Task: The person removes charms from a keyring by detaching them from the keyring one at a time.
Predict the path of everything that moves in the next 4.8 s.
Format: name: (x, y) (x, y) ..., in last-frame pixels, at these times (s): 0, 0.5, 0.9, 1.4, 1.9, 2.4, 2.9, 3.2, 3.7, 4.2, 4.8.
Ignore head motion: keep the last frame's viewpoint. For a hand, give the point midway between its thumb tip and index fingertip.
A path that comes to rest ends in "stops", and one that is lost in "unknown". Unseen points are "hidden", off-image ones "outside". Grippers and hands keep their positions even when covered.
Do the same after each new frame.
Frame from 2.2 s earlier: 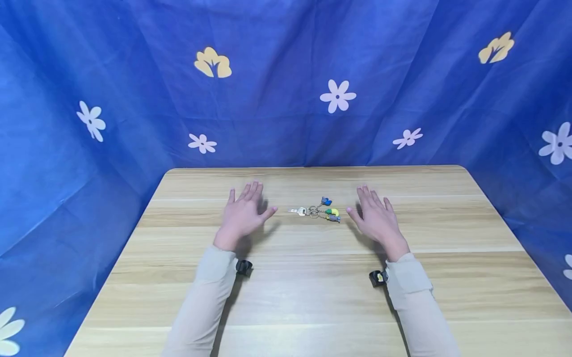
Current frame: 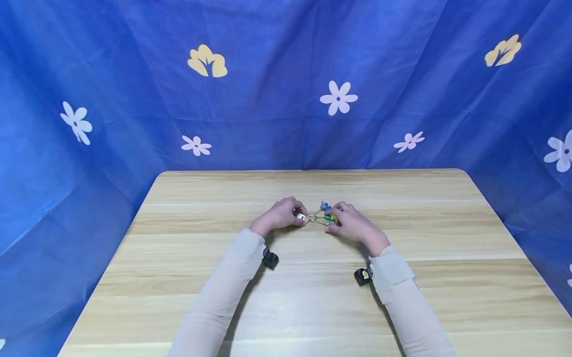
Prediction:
right hand: (310, 220) (311, 223) (311, 223) (315, 221) (317, 226) (311, 225) (304, 228) (304, 228) (302, 228) (302, 230) (306, 226)

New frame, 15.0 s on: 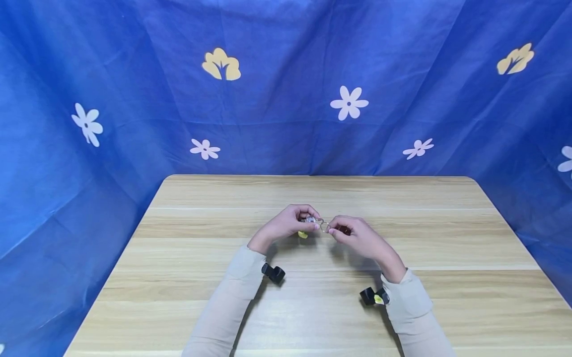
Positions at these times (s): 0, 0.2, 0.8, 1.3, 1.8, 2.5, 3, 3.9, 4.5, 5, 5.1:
gray-blue charm on a small ring: hidden (327, 229) (333, 224) (339, 233) stops
right hand: (314, 234) (313, 234) (318, 228) (324, 228) (327, 227) (320, 216) (321, 214) (327, 212) (324, 215) (317, 219) (317, 219)

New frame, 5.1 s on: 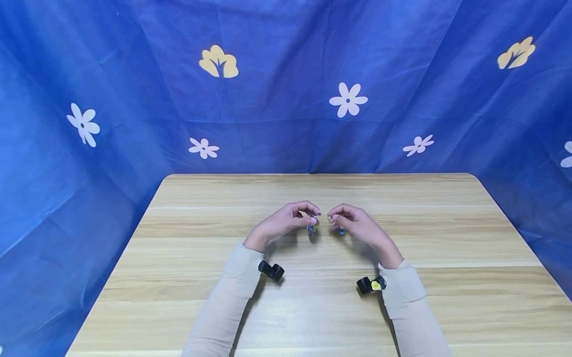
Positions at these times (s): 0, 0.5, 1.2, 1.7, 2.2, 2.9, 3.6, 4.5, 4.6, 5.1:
right hand: (317, 218) (315, 219) (312, 221) (311, 220) (306, 222) (307, 226) (318, 216) (310, 224) stops

